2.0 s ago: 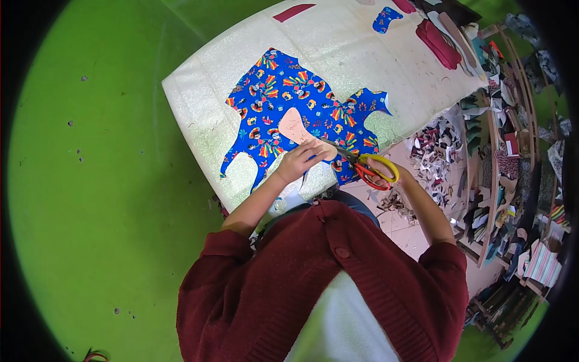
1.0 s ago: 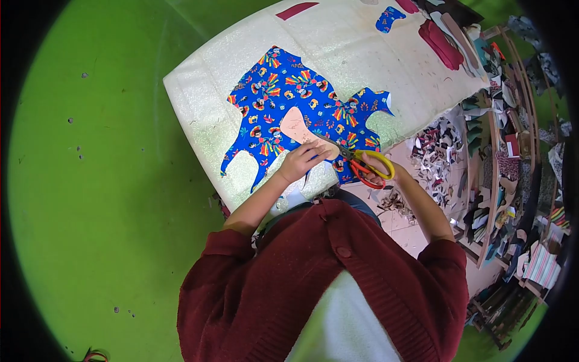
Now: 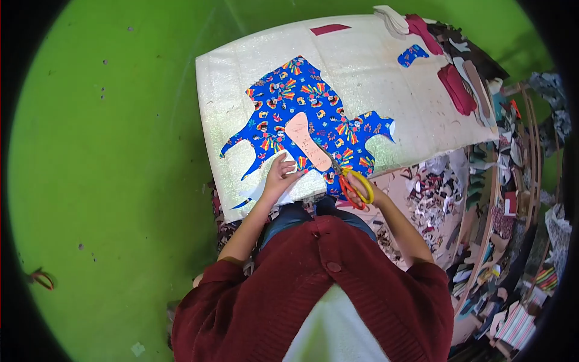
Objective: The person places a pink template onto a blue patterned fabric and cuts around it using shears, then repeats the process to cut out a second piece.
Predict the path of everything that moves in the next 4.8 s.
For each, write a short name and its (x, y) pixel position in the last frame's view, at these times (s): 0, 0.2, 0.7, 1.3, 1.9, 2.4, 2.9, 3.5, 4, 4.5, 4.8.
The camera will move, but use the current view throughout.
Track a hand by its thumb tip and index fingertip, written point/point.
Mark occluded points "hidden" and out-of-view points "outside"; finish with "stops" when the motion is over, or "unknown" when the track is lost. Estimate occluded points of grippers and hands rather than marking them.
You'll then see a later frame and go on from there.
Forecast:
left hand: (300, 174)/(285, 153) (295, 158)/(289, 156) (303, 144)/(301, 149) (311, 149)/(304, 158) (311, 151)/(301, 155) (309, 152)/(306, 154) stops
right hand: (349, 171)/(343, 185) (352, 168)/(347, 185) (347, 170)/(354, 191) (349, 169)/(355, 191) (350, 169)/(354, 191) (351, 167)/(347, 183) (348, 166)/(347, 183) (349, 162)/(347, 182) (350, 160)/(348, 184) (352, 157)/(352, 180) (347, 160)/(348, 180)

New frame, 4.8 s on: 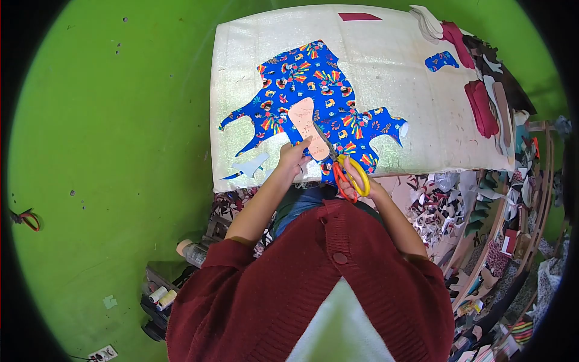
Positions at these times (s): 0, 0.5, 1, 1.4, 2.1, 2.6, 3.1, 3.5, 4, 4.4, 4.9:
shears with yellow and orange handles: (338, 161) (338, 161) (337, 159) (335, 154) (332, 150) (329, 150) (329, 148) stops
pink sole-shaped template: (308, 130) (308, 127) (308, 127) (308, 126) (308, 123) (309, 121) (310, 119) stops
left hand: (312, 138)/(307, 141) (311, 136)/(310, 137) (311, 136)/(311, 135) (309, 135)/(310, 136) (311, 133)/(310, 136) (311, 132)/(311, 133) (312, 131)/(314, 132) (313, 128)/(315, 130) stops
right hand: (346, 155)/(343, 177) (344, 158)/(339, 174) (340, 153)/(338, 172) (337, 149)/(333, 167) (336, 142)/(329, 164) (332, 140)/(324, 162) (332, 137)/(325, 156) (329, 136)/(321, 157) (330, 132)/(322, 150) (331, 127)/(320, 151) (331, 127)/(314, 141)

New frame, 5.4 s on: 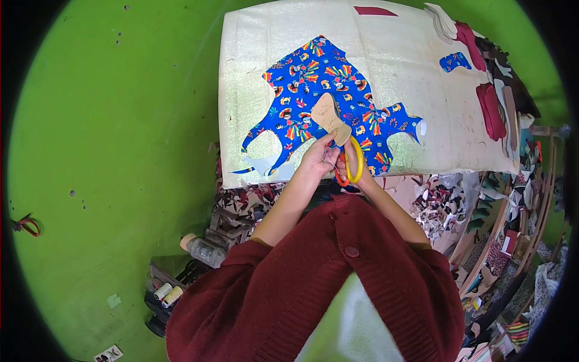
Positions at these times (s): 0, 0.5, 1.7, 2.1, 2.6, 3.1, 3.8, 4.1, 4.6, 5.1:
shears with yellow and orange handles: (348, 148) (352, 149) (360, 134) (363, 128) (357, 129) (359, 149) (348, 133) (343, 126) stops
left hand: (333, 131)/(335, 133) (333, 133)/(335, 133) (331, 141)/(329, 138) (324, 127)/(331, 125) (325, 118)/(327, 117) (325, 117)/(327, 115) stops
right hand: (348, 135)/(337, 146) (356, 137)/(343, 152) (348, 149)/(357, 143) (348, 147)/(354, 139) (345, 144)/(353, 139) (363, 146)/(357, 166) (355, 122)/(339, 148) (348, 113)/(333, 139) (349, 107)/(322, 121) (348, 113)/(322, 132)

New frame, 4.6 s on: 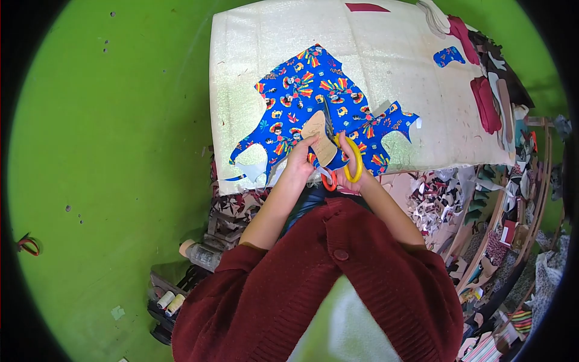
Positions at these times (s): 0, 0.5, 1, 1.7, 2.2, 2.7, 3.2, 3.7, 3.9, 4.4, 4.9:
shears with yellow and orange handles: (337, 145) (336, 147) (340, 146) (340, 139) (342, 135) (340, 130) (344, 122) (342, 109) (344, 105) (346, 95) (341, 90)
left hand: (317, 135)/(319, 131) (317, 134)/(321, 132) (319, 134)/(322, 132) (319, 136)/(322, 133) (317, 139)/(320, 136) (318, 138)/(320, 134) (314, 141)/(314, 135) (314, 140)/(316, 144) (315, 142)/(314, 141) (314, 140)/(310, 134) (315, 142)/(312, 135)
right hand: (346, 131)/(319, 146) (345, 136)/(319, 156) (341, 140)/(331, 161) (346, 126)/(344, 153) (348, 124)/(348, 149) (349, 118)/(347, 148) (351, 107)/(361, 134) (343, 89)/(358, 114) (346, 88)/(365, 110) (343, 79)/(367, 91) (334, 73)/(357, 90)

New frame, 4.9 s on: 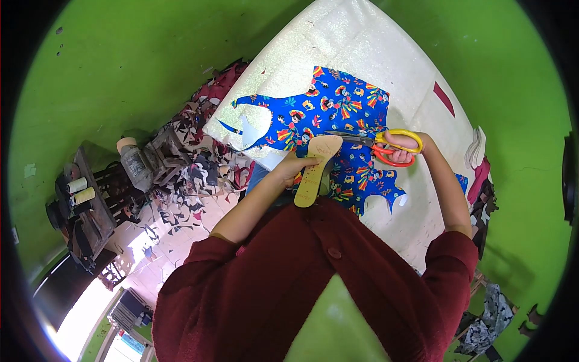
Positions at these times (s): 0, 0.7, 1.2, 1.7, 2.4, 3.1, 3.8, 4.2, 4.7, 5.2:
shears with yellow and orange handles: (376, 143) (370, 138) (371, 136) (366, 133) (363, 134) (361, 131) (357, 133) (356, 134) (353, 132) (350, 131)
right hand: (385, 128)/(387, 154) (377, 119)/(378, 146) (379, 118)/(380, 144) (372, 115)/(373, 144) (369, 113)/(371, 144) (369, 111)/(375, 139) (361, 114)/(368, 138) (360, 116)/(368, 140) (356, 115)/(365, 138) (354, 114)/(364, 137)

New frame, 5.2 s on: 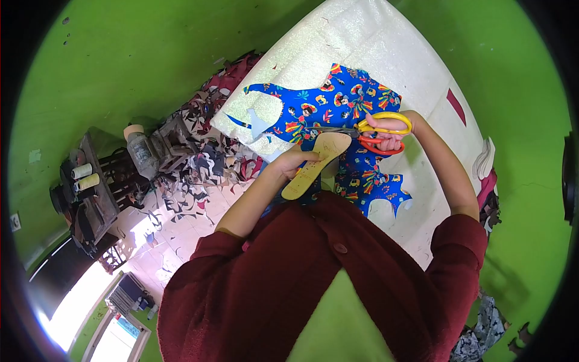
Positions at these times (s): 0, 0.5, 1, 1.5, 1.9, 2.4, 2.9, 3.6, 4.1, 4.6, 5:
shears with yellow and orange handles: (360, 132) (362, 132) (358, 130) (355, 130) (374, 138) (380, 169) (348, 186) (344, 189) (341, 184) stops
pink sole-shaped template: (315, 164) (315, 163) (313, 164) (311, 161) (313, 164) (322, 164) (325, 167) stops
large blue patterned fabric: (345, 122) (345, 121) (343, 122) (341, 121) (341, 121) (345, 129) (350, 142) (356, 150) (353, 144) (354, 141) (353, 135)
left hand: (320, 159)/(325, 147) (319, 158)/(324, 146) (319, 159)/(326, 145) (317, 157)/(322, 144) (317, 162)/(323, 149) (327, 157)/(326, 152) (330, 158)/(331, 153) (337, 167)/(336, 158) (329, 160)/(331, 154) (324, 152)/(330, 151) (309, 138)/(309, 134)
right hand: (365, 115)/(374, 139) (367, 116)/(376, 139) (363, 112)/(374, 137) (360, 112)/(369, 136) (384, 121)/(382, 147) (394, 177)/(373, 182) (334, 191)/(345, 187) (326, 198)/(339, 194) (323, 193)/(338, 191) stops

